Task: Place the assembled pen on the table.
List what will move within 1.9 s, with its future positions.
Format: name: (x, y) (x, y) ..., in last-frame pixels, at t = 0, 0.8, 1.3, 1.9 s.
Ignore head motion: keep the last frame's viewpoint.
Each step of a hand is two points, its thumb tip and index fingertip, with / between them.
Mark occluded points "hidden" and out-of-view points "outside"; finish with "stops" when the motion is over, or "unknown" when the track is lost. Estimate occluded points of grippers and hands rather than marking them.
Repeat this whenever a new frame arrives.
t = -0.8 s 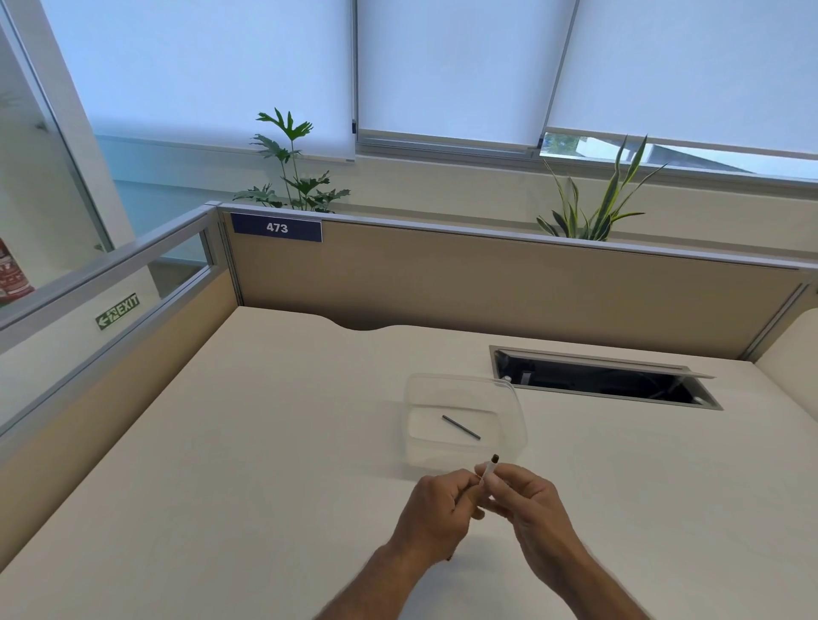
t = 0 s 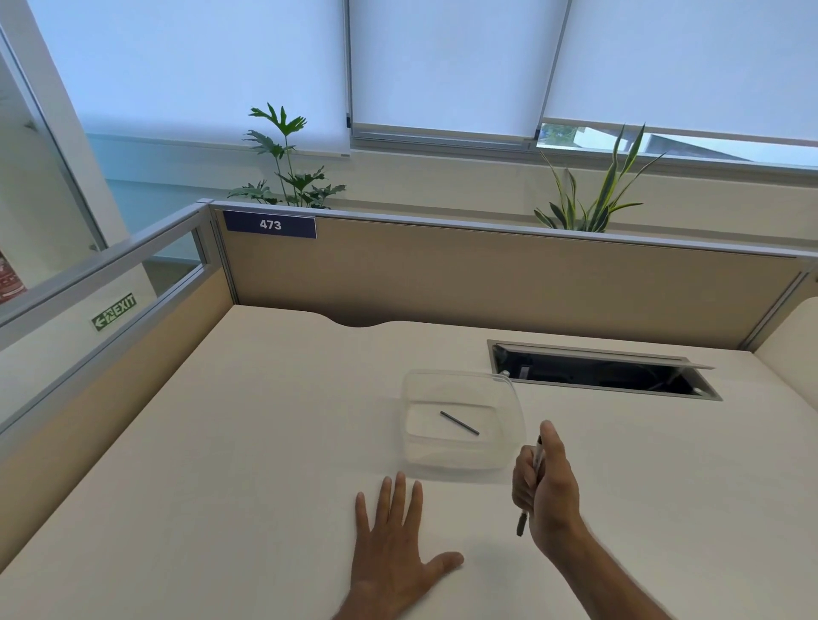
white pen with black cap: (532, 486) (513, 482) (493, 539) (491, 552)
left hand: (460, 554)/(417, 478) (457, 549)/(408, 494) (456, 548)/(409, 496) (455, 554)/(409, 501)
right hand: (538, 427)/(542, 481) (504, 454)/(489, 463) (496, 555)/(480, 567) (498, 586)/(482, 577)

